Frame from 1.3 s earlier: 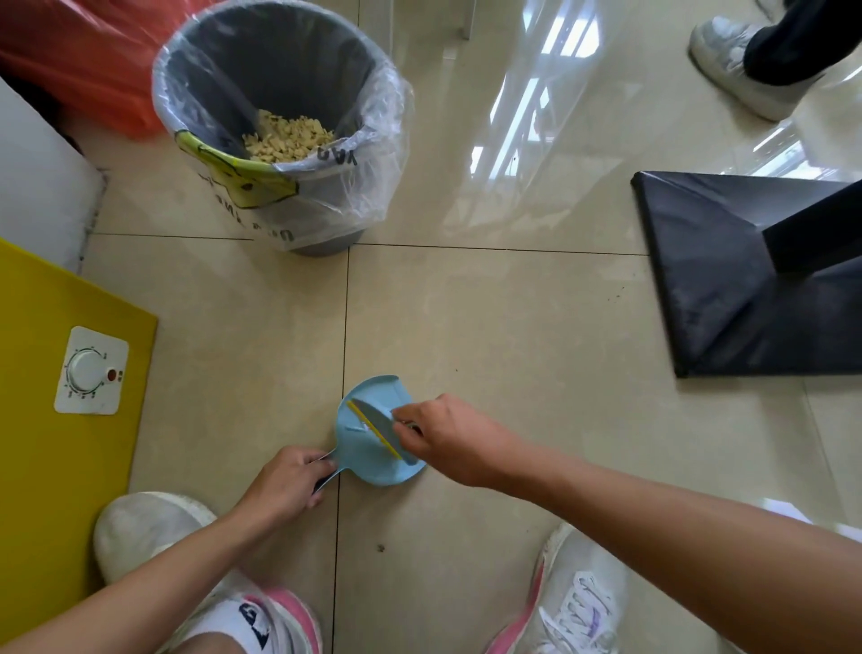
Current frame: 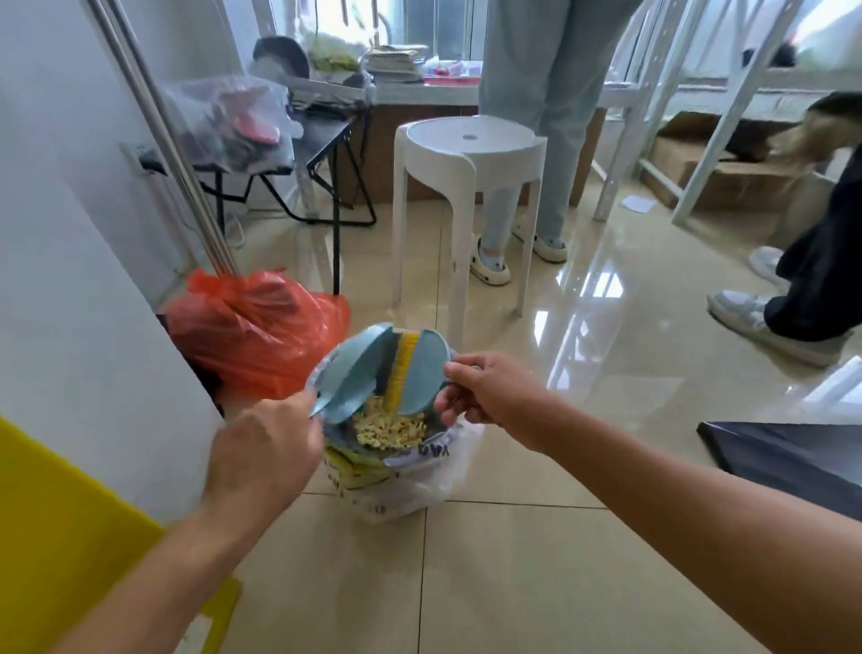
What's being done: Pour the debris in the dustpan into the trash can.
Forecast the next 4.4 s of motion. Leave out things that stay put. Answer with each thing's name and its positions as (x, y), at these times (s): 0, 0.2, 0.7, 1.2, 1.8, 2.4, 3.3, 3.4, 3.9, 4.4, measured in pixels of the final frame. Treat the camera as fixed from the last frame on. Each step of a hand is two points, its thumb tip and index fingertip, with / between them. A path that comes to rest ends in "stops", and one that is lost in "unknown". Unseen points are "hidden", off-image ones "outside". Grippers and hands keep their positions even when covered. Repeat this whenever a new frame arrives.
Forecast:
small light blue dustpan: (353, 373) (388, 367) (346, 371) (337, 375) (337, 379) (316, 372) (349, 384) (345, 374) (251, 496) (369, 589)
blue hand brush with yellow bristles: (419, 371) (401, 395) (377, 379) (386, 363) (416, 350) (426, 351) (414, 356) (405, 384) (364, 438) (395, 588)
left hand: (314, 418)/(316, 421) (335, 434)/(348, 385) (321, 421)/(333, 388) (295, 420)/(313, 385) (302, 430)/(295, 378) (277, 430)/(289, 389) (304, 422)/(313, 370) (300, 410)/(309, 360) (228, 581)/(260, 587) outside
right hand: (450, 365)/(431, 376) (434, 380)/(417, 397) (412, 368)/(406, 376) (422, 355)/(416, 365) (444, 338)/(440, 353) (459, 341)/(453, 352) (454, 351)/(442, 361) (446, 371)/(435, 386) (423, 415)/(430, 435) (436, 573)/(441, 606)

